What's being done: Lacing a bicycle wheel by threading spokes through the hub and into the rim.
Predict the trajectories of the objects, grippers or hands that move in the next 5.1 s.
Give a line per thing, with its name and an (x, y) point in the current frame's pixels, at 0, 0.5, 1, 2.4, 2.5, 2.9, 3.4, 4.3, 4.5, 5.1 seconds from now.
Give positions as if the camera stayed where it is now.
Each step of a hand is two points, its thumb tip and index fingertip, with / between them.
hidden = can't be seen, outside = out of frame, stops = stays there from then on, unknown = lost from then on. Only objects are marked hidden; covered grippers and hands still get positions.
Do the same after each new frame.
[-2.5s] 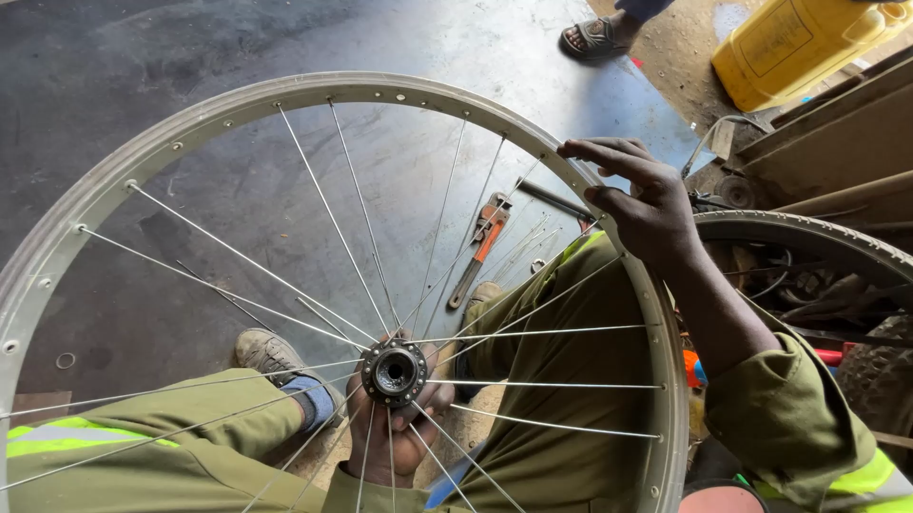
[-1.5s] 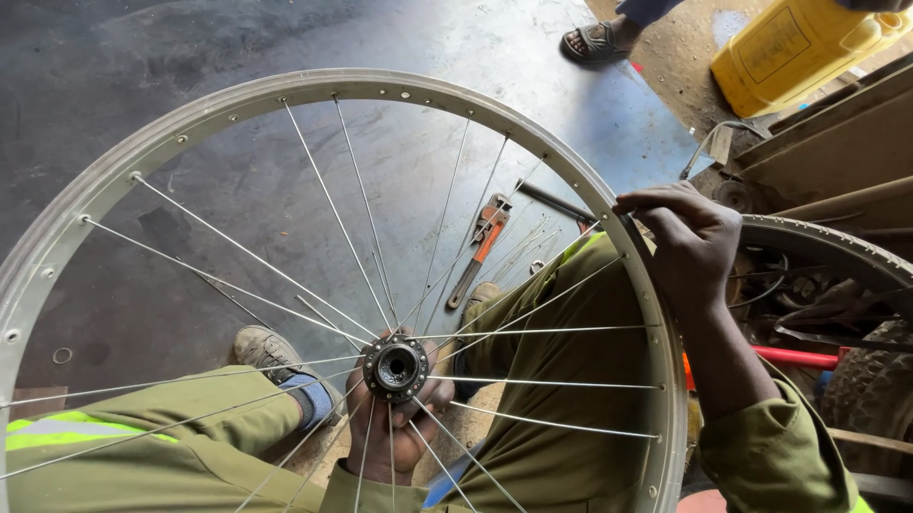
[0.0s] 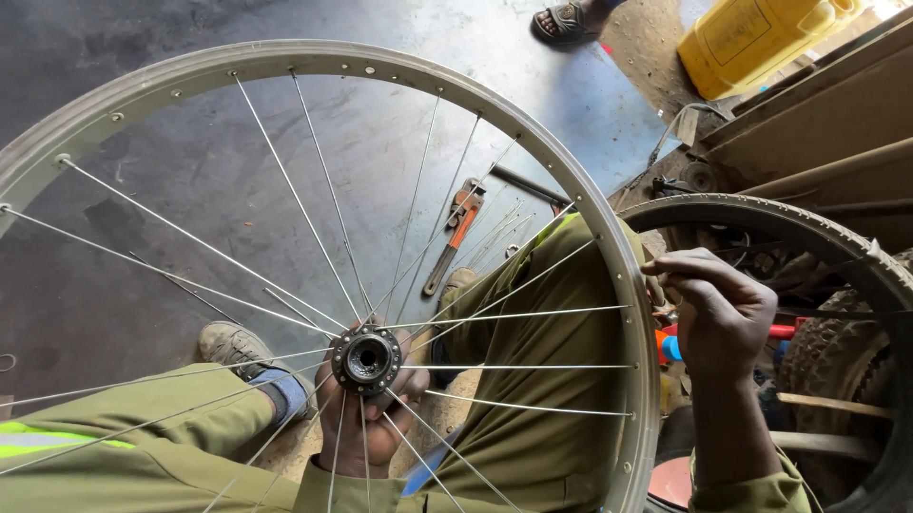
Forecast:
metal spoke: (511, 316) (506, 317) (496, 307) (489, 302) (490, 303) (492, 303) (488, 302) (492, 298) (498, 297) (499, 299)
left hand: (363, 323)/(363, 361) (364, 329)/(362, 361) (365, 342)/(359, 367) (361, 334)/(362, 351) (363, 332)/(358, 367) (360, 328)/(360, 366) (357, 328)/(370, 347) (357, 322)/(356, 364) (359, 321)/(363, 357) (365, 328)/(362, 359)
right hand: (671, 291)/(662, 268) (626, 313)/(633, 297) (612, 288)/(614, 284) (600, 279)/(597, 278) (599, 283)/(601, 279) (605, 280)/(608, 278) (595, 283)/(593, 279) (642, 268)/(635, 239) (659, 277)/(646, 254) (640, 289)/(639, 266)

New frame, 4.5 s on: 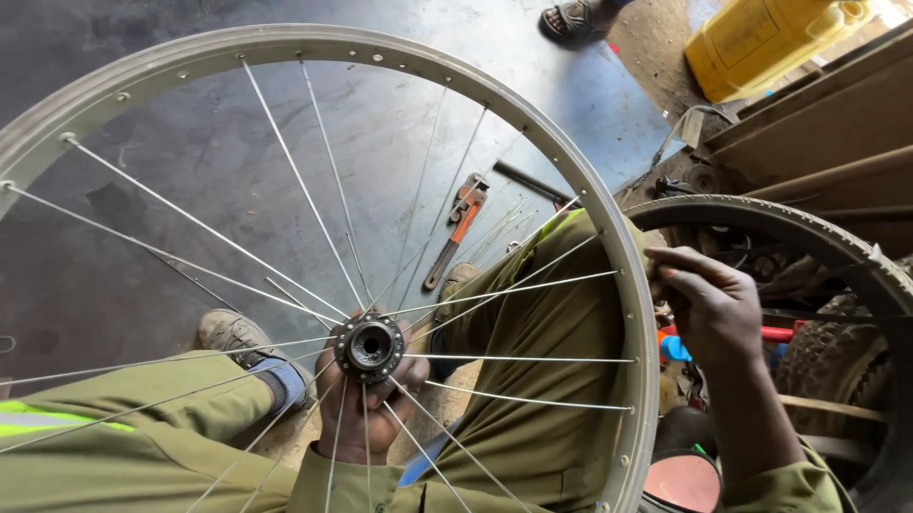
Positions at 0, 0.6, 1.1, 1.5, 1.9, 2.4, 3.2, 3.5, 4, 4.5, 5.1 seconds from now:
right hand: (663, 275)/(651, 252) (643, 287)/(643, 264) (637, 288)/(635, 273) (643, 289)/(638, 273) (641, 283)/(635, 270) (642, 294)/(636, 280) (639, 279)/(631, 274) (640, 277)/(631, 275) (639, 279)/(629, 270) (640, 277)/(633, 265) (642, 279)/(634, 264)

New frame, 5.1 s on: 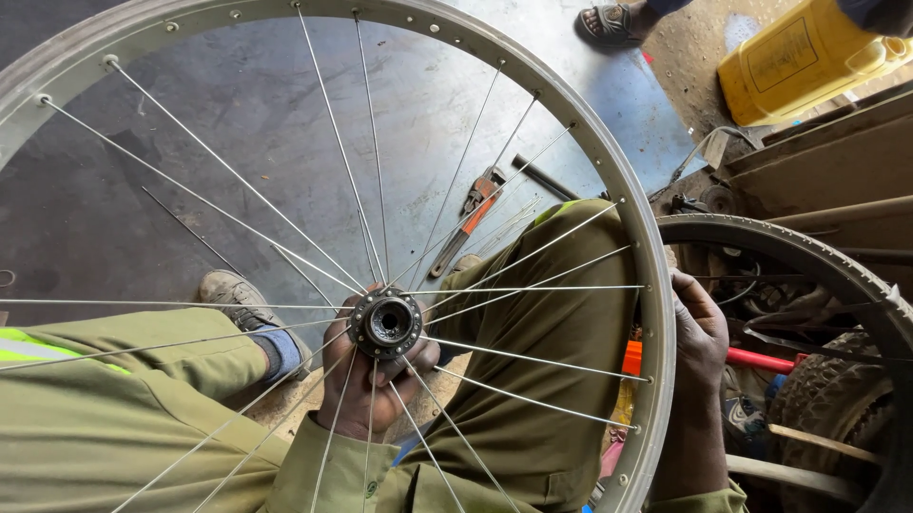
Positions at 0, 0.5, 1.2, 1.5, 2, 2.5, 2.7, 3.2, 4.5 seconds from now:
right hand: (665, 290)/(658, 274) (669, 291)/(660, 275) (664, 286)/(652, 281) (663, 286)/(655, 276) (663, 295)/(665, 280) (662, 299)/(666, 285) (659, 295)/(660, 280) (657, 296)/(657, 285) (663, 311)/(668, 287)

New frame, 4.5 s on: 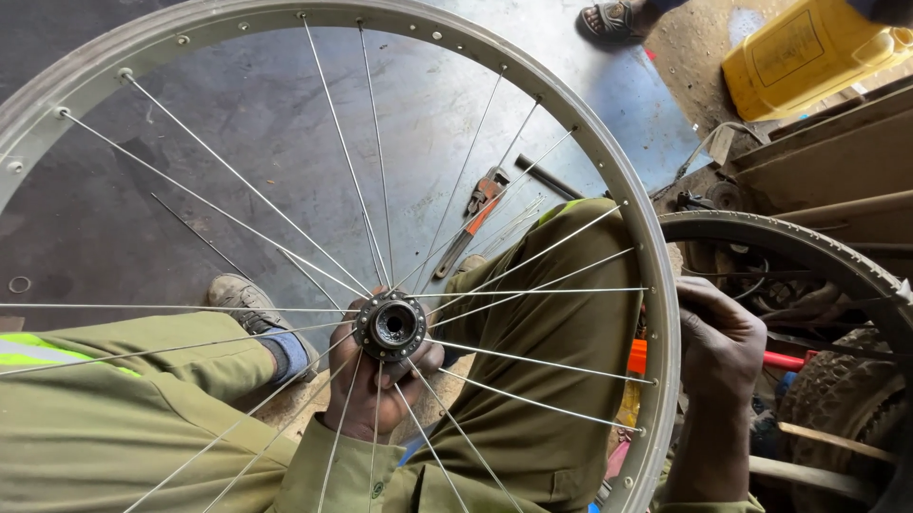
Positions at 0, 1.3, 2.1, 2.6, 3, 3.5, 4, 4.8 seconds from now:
right hand: (666, 309)/(671, 285) (662, 293)/(658, 276) (659, 293)/(654, 278) (667, 298)/(668, 288) (664, 293)/(662, 282) (666, 292)/(664, 278) (659, 299)/(661, 284) (667, 296)/(661, 276)

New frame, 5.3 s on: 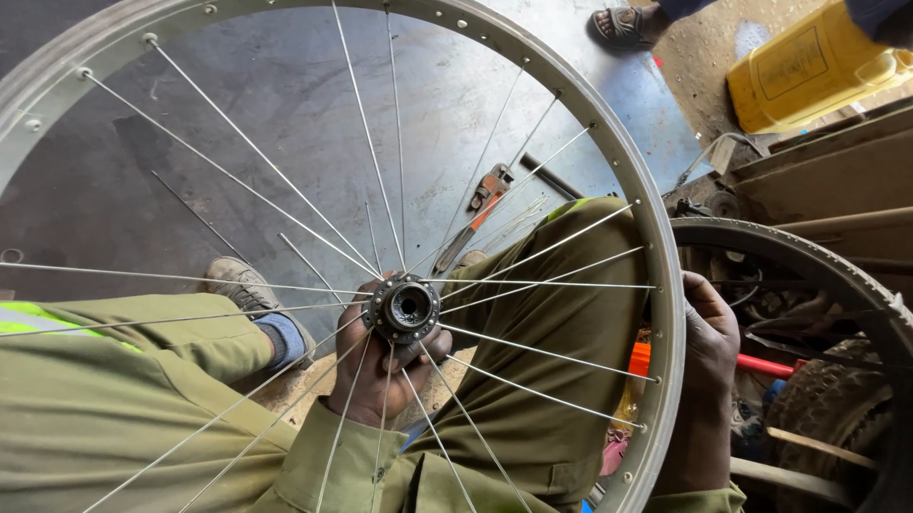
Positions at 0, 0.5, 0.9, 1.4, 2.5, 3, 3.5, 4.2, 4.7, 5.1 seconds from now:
right hand: (672, 291)/(667, 277) (675, 289)/(671, 278) (673, 294)/(668, 278) (671, 293)/(666, 275) (677, 301)/(669, 288) (675, 296)/(666, 281) (700, 297)/(697, 287) (678, 298)/(682, 280) (678, 295)/(682, 279) (669, 302)/(669, 290)

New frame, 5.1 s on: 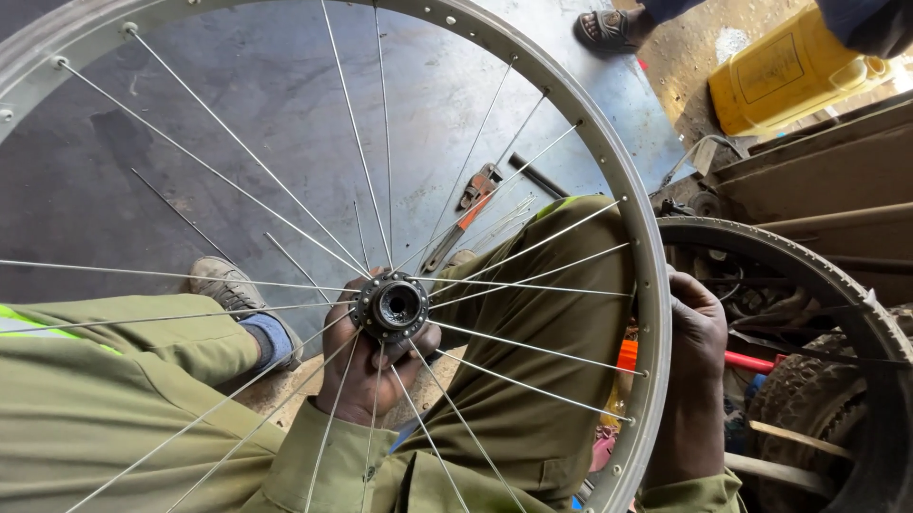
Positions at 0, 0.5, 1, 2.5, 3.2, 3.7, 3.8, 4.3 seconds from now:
metal spoke: (521, 286) (520, 286) (521, 287) (525, 292) (542, 314) (542, 313) (543, 313) (558, 325)
right hand: (654, 298)/(655, 287) (657, 293)/(657, 281) (697, 285)/(651, 264) (602, 302)/(600, 310) (613, 333)/(600, 319) (614, 316)/(591, 295) (608, 315)/(584, 287) (595, 332)/(569, 328)

